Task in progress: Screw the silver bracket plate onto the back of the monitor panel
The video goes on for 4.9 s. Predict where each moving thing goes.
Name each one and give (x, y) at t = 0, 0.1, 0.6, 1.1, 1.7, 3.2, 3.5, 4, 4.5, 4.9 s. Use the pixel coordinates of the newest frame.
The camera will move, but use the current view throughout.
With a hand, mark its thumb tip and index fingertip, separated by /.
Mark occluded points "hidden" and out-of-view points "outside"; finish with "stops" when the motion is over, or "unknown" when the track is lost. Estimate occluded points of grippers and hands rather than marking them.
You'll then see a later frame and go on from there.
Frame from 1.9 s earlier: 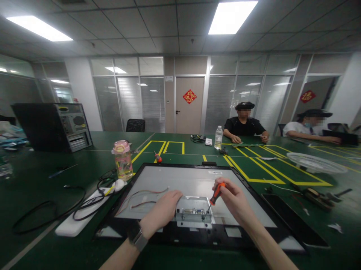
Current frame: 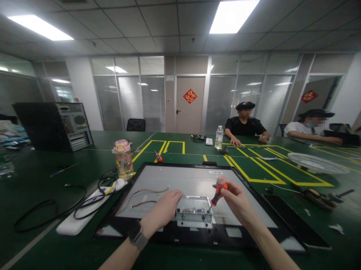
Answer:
right hand: (221, 188)/(220, 185) (224, 186)/(220, 185) (223, 184)/(215, 177) (221, 184)/(216, 178) (220, 185)/(217, 181) (221, 184)/(216, 178) stops

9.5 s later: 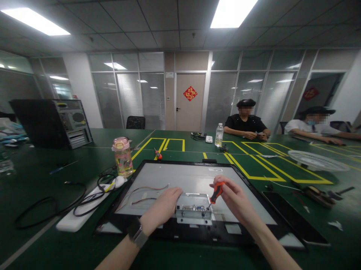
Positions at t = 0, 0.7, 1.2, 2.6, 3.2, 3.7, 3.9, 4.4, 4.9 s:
orange and black screwdriver: (215, 197) (213, 196) (214, 195) (206, 192) stops
right hand: (223, 184)/(216, 181) (223, 182)/(216, 180) (223, 181)/(216, 179) (207, 179)/(203, 175) (214, 177)/(207, 170) (214, 178)/(207, 174) (212, 180)/(208, 178) (214, 176)/(207, 173) (214, 177)/(208, 174)

